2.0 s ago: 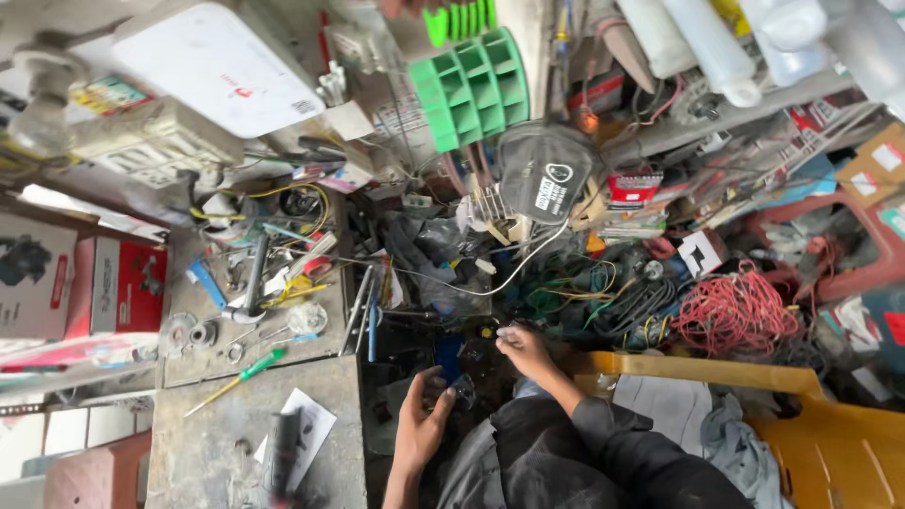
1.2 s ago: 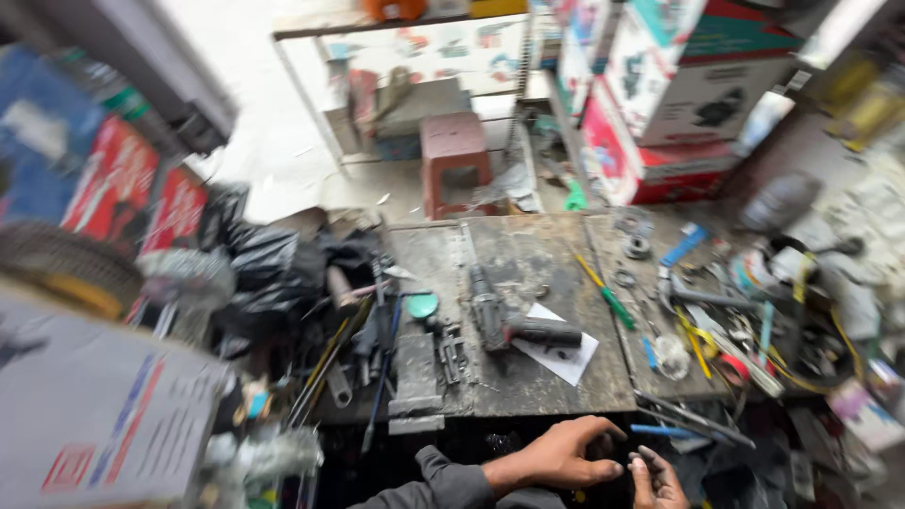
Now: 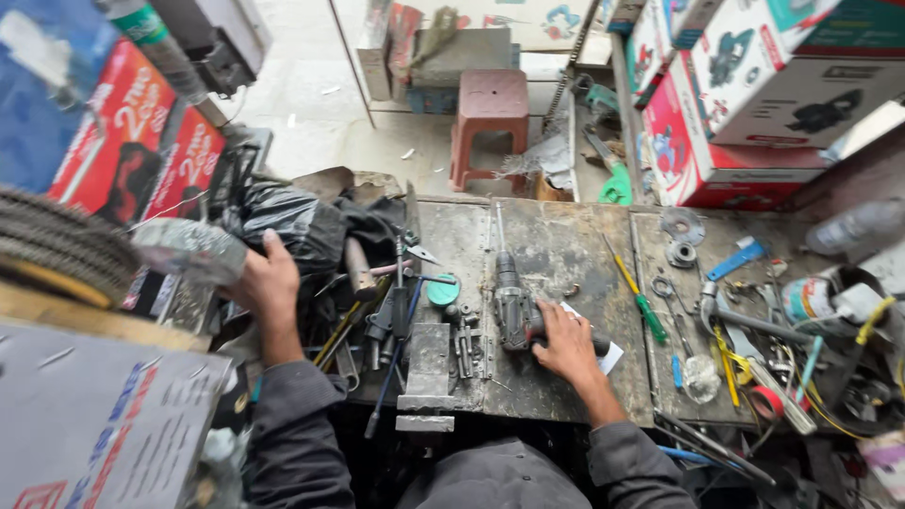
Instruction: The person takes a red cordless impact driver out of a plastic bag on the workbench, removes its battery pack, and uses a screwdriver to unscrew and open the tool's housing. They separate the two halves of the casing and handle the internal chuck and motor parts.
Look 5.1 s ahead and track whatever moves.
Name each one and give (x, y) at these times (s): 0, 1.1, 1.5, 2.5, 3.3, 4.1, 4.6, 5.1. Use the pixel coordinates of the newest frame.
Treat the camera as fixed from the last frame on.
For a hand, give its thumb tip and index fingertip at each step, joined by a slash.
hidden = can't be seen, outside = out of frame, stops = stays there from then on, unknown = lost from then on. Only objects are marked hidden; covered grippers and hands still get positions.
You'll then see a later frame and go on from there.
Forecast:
grey cordless drill: (518, 311) (719, 348) (725, 344) (730, 339) stops
black plastic bag: (290, 233) (293, 213) (396, 219) (573, 322) (566, 323) (570, 333) (573, 333) (589, 332)
left hand: (272, 226)/(211, 225) (257, 201)/(247, 213) (364, 200)/(350, 220) (575, 354)/(570, 344) (570, 357)/(567, 340) (525, 355)/(523, 351) (528, 384)/(542, 378) (542, 389)/(540, 371)
right hand: (535, 345)/(540, 296) (721, 394)/(753, 356) (730, 388)/(761, 350) (656, 350)/(661, 319) (595, 342)/(594, 331) (646, 303)/(640, 302) (597, 364)/(583, 350) (620, 347)/(633, 306)

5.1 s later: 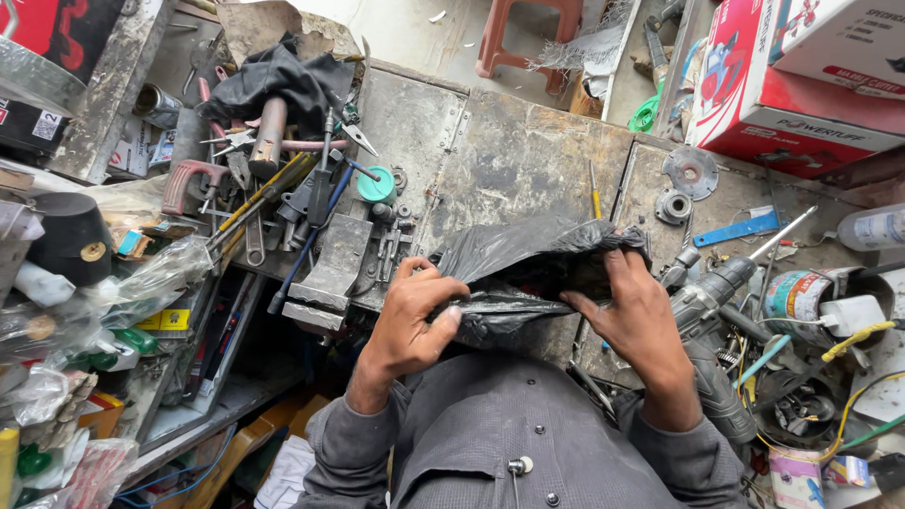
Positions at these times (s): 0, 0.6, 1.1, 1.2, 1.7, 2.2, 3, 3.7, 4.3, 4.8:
black plastic bag: (534, 271) (523, 268) (520, 259) (520, 258) (514, 248) (526, 245) (526, 249) (514, 252) (504, 260) (502, 258)
red cordless impact driver: hidden hidden hidden hidden (528, 268) (528, 268) (547, 254) (546, 268) (555, 282) (552, 283)
left hand: (456, 318)/(462, 299) (481, 322)/(467, 322) (498, 321)/(496, 305) (494, 326)/(489, 317) (488, 302)/(480, 305) (516, 276)/(510, 278) (523, 269)/(527, 246) (510, 292)/(517, 269) (515, 302)/(520, 287) (513, 298)/(526, 261)
right hand: (566, 295)/(598, 255) (559, 262)/(571, 261) (554, 297)/(538, 285) (533, 313)/(514, 300) (537, 304)/(544, 248) (554, 268)/(573, 254) (583, 252)/(593, 255) (562, 239)/(561, 231) (569, 233)/(573, 233) (553, 256)/(554, 254)

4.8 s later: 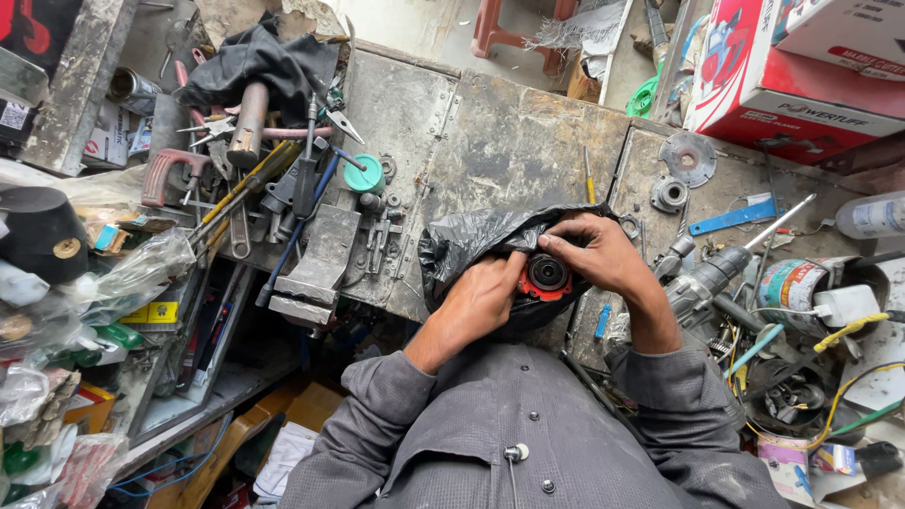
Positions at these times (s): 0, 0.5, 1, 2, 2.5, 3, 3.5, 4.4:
black plastic bag: (495, 247) (485, 255) (514, 273) (507, 267) (516, 254) (516, 254) (505, 263) (504, 265)
red cordless impact driver: (544, 276) (537, 276) (426, 211) (388, 223) (474, 239) (546, 253) (608, 287) (618, 295)
left hand: (507, 288)/(520, 250) (491, 296)/(507, 245) (434, 228)/(400, 189) (372, 199)/(355, 175) (458, 203)/(433, 184) (569, 257)/(521, 209) (510, 265)/(468, 190) (514, 256)/(500, 258)
right hand: (547, 245)/(548, 243) (568, 241)/(568, 237) (557, 266)/(560, 246) (513, 306)/(513, 294) (597, 275)/(592, 249) (543, 281)/(559, 224) (568, 304)/(565, 258) (576, 313)/(568, 266)

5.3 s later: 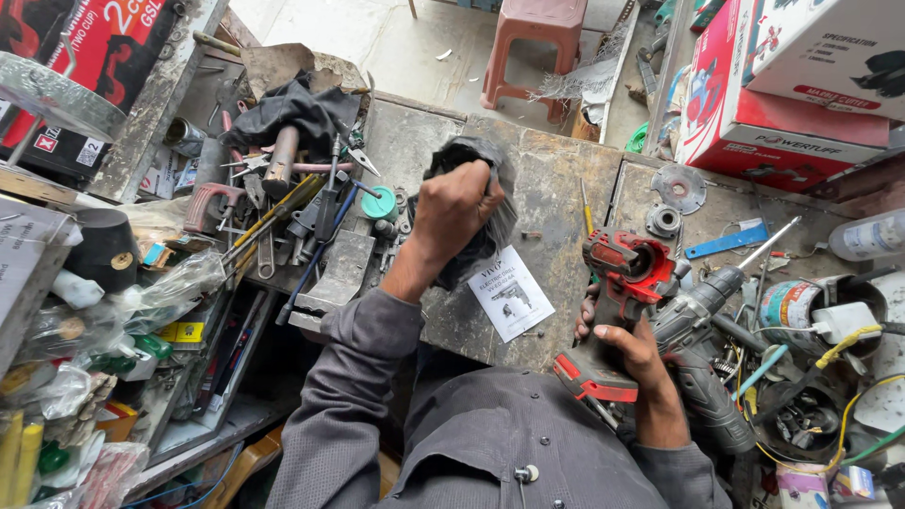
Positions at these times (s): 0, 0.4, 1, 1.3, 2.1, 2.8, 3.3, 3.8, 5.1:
black plastic bag: (467, 198) (429, 172) (451, 183) (443, 191) stops
red cordless impact driver: (617, 304) (582, 294) (538, 291) (526, 292) (509, 296) (516, 291) (530, 295) (530, 299) (508, 307)
left hand: (500, 179)/(478, 187) (458, 132)/(441, 145) (454, 193)/(439, 203) (472, 245)/(453, 225) (529, 299)/(498, 246) (539, 299)/(503, 243) (548, 315)/(512, 245) (518, 272)/(510, 248) (448, 241)/(423, 205)
right hand: (602, 334)/(591, 292) (574, 317)/(561, 285) (532, 315)/(519, 287) (518, 314)/(507, 289) (497, 322)/(491, 299) (555, 283)/(559, 261) (530, 264)/(542, 251) (551, 275)/(538, 252) (501, 229)/(493, 204)

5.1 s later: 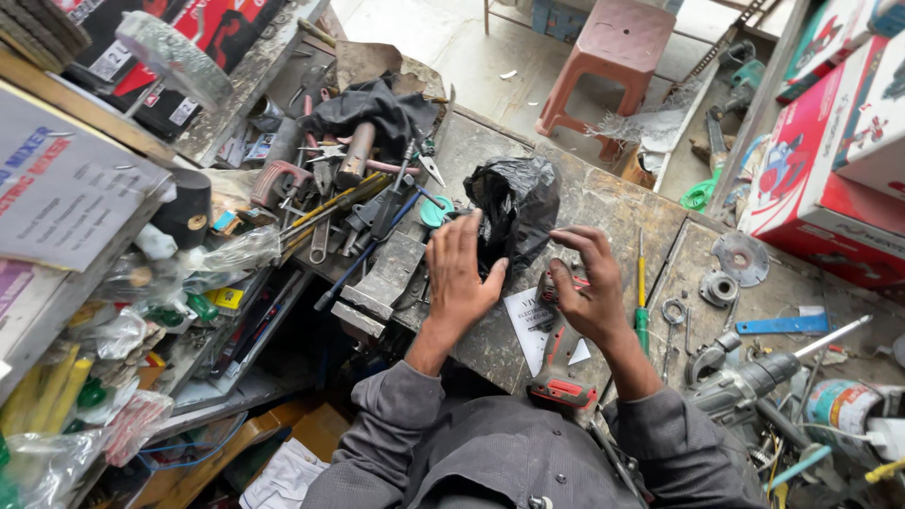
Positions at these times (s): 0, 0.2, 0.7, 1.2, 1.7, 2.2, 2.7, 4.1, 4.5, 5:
black plastic bag: (512, 209) (513, 207) (533, 230) (529, 223) (525, 225) (513, 228) (522, 223) (525, 228) (508, 220) (502, 210)
metal ring collar: hidden hidden hidden hidden hidden hidden (479, 250) (503, 325) stops
left hand: (500, 264)/(483, 224) (509, 282)/(508, 264) (483, 256)/(459, 217) (521, 271)/(525, 244) (535, 315)/(540, 303) (459, 264)/(463, 230) (475, 268)/(475, 232) (536, 274)/(538, 260) (455, 216)/(463, 207) (517, 272)/(525, 260)
right hand: (557, 264)/(555, 237) (509, 253)/(497, 237) (548, 268)/(587, 244) (554, 270)/(582, 205) (547, 294)/(531, 278) (538, 287)/(546, 239) (537, 276)/(548, 243) (577, 242)/(576, 233) (562, 267)/(554, 254) (523, 258)/(521, 216)

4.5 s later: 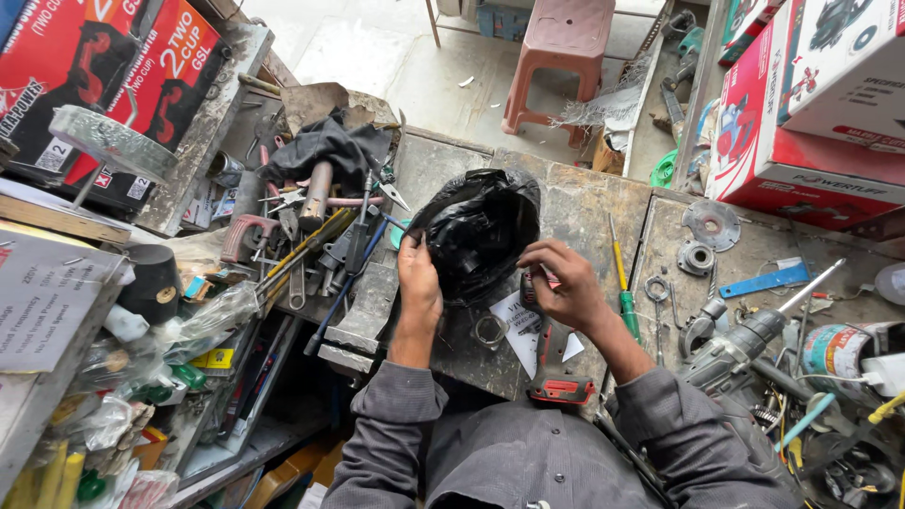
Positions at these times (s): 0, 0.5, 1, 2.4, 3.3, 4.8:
black plastic bag: (478, 229) (468, 221) (481, 213) (477, 230) (485, 232) (491, 255)
black and red battery pack: hidden hidden (500, 235) (549, 280) (648, 212) (657, 214)
left hand: (427, 234)/(433, 224) (493, 279)/(499, 266) (491, 249)/(474, 237) (538, 291)/(529, 244) (458, 262)/(458, 235) (459, 329)/(462, 318)
right hand: (536, 267)/(524, 256) (500, 263)/(490, 223) (511, 268)/(520, 214) (561, 283)/(562, 252) (620, 222)/(651, 181) (513, 305)/(510, 294)

